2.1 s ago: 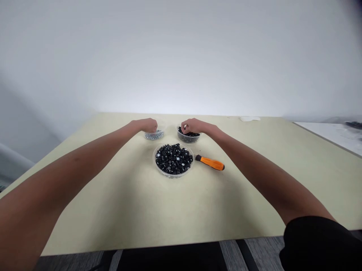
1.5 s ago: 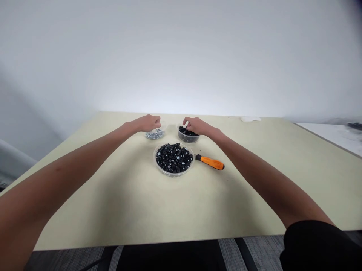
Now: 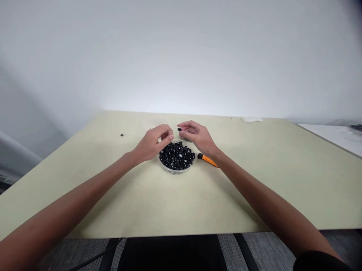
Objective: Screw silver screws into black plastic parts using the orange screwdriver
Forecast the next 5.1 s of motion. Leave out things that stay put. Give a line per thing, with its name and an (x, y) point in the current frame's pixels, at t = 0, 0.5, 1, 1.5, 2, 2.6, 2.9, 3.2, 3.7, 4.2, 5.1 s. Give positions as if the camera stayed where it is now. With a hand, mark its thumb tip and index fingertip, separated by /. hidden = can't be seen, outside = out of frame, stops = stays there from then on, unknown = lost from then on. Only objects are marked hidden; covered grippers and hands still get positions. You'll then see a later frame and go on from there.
small black plastic part: (179, 129) (176, 146) stops
small silver screw: (171, 136) (173, 145) (174, 147) (175, 146) hidden hidden hidden hidden hidden hidden (177, 148)
left hand: (173, 136)/(169, 139) (174, 150)/(173, 153) (174, 149)/(172, 154) (175, 148)/(174, 154) (176, 148)/(174, 154) (177, 150)/(173, 154) (176, 149)/(173, 147) stops
right hand: (180, 132)/(178, 127) (177, 150)/(176, 143) (181, 148)/(178, 144) (180, 149)/(180, 143) (180, 149)/(176, 144) (178, 150)/(176, 146) (179, 148)/(177, 145) (181, 147)/(178, 145) (178, 148)/(177, 144) (177, 150)/(178, 144) (179, 147)/(179, 146)

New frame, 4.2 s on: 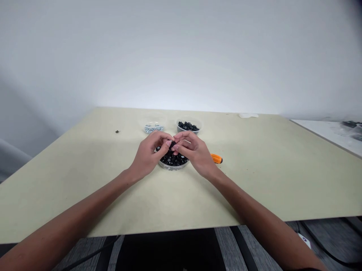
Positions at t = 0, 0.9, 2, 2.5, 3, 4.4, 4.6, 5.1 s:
right hand: (174, 145)/(175, 140) (176, 142)/(176, 142) (176, 143)/(177, 140) (176, 143)/(178, 141) (175, 149)/(171, 147) (177, 144)/(176, 143) stops

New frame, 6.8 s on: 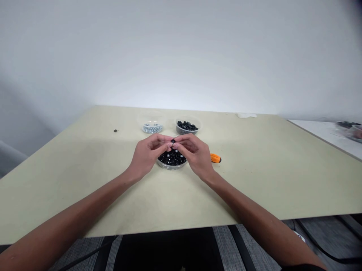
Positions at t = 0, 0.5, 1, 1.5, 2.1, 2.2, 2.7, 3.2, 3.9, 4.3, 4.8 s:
orange-handled screwdriver: (214, 158) (214, 158) (214, 158) (214, 158) (214, 158) (210, 156) (200, 151) (214, 123) (197, 137) stops
small black plastic part: (173, 142) (174, 143) (174, 143) (171, 141) (172, 140) (168, 140) (162, 137) (160, 136) (163, 136) stops
small silver screw: (173, 144) (173, 144) (174, 144) (173, 141) (174, 140) (170, 139) hidden hidden (165, 136) stops
left hand: (173, 143)/(173, 141) (174, 145)/(173, 142) (175, 145)/(174, 144) (170, 144)/(170, 143) (169, 143)/(172, 141) (167, 142)/(169, 139) (163, 138)/(161, 137) (162, 137)/(159, 136) (163, 138)/(161, 136) stops
right hand: (175, 146)/(175, 142) (176, 147)/(176, 144) (176, 147)/(177, 145) (175, 143)/(173, 140) (176, 140)/(176, 136) (183, 140)/(182, 137) (211, 160)/(209, 153) (229, 124)/(227, 126) (211, 137)/(210, 135) stops

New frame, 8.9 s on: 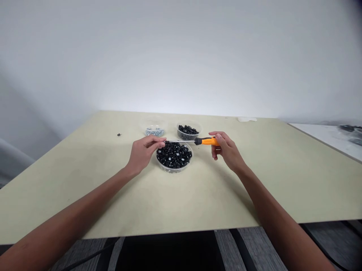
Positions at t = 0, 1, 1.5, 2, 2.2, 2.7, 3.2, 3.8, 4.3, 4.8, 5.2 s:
small black plastic part: (166, 142) (165, 141) (165, 141) (165, 141) (164, 141) (165, 142) (164, 141) (165, 141) (162, 136) (161, 141) (159, 139)
small silver screw: (168, 142) (167, 141) (166, 141) (166, 141) (166, 141) (167, 142) (166, 141) (166, 141) (163, 136) (163, 141) (160, 139)
left hand: (164, 142)/(165, 142) (164, 142)/(164, 140) (163, 141)/(164, 141) (161, 142)/(163, 142) (162, 142)/(163, 142) (162, 143)/(164, 142) (161, 142)/(163, 141) (161, 141)/(164, 140) (162, 138)/(163, 136) (160, 142)/(161, 139) (156, 140)/(160, 136)
right hand: (215, 136)/(209, 135) (215, 136)/(210, 134) (212, 139)/(209, 133) (214, 138)/(211, 133) (213, 140)/(211, 132) (215, 137)/(211, 135) (213, 140)/(210, 133) (215, 136)/(211, 133) (210, 132)/(209, 125) (209, 135)/(205, 136) (207, 138)/(205, 134)

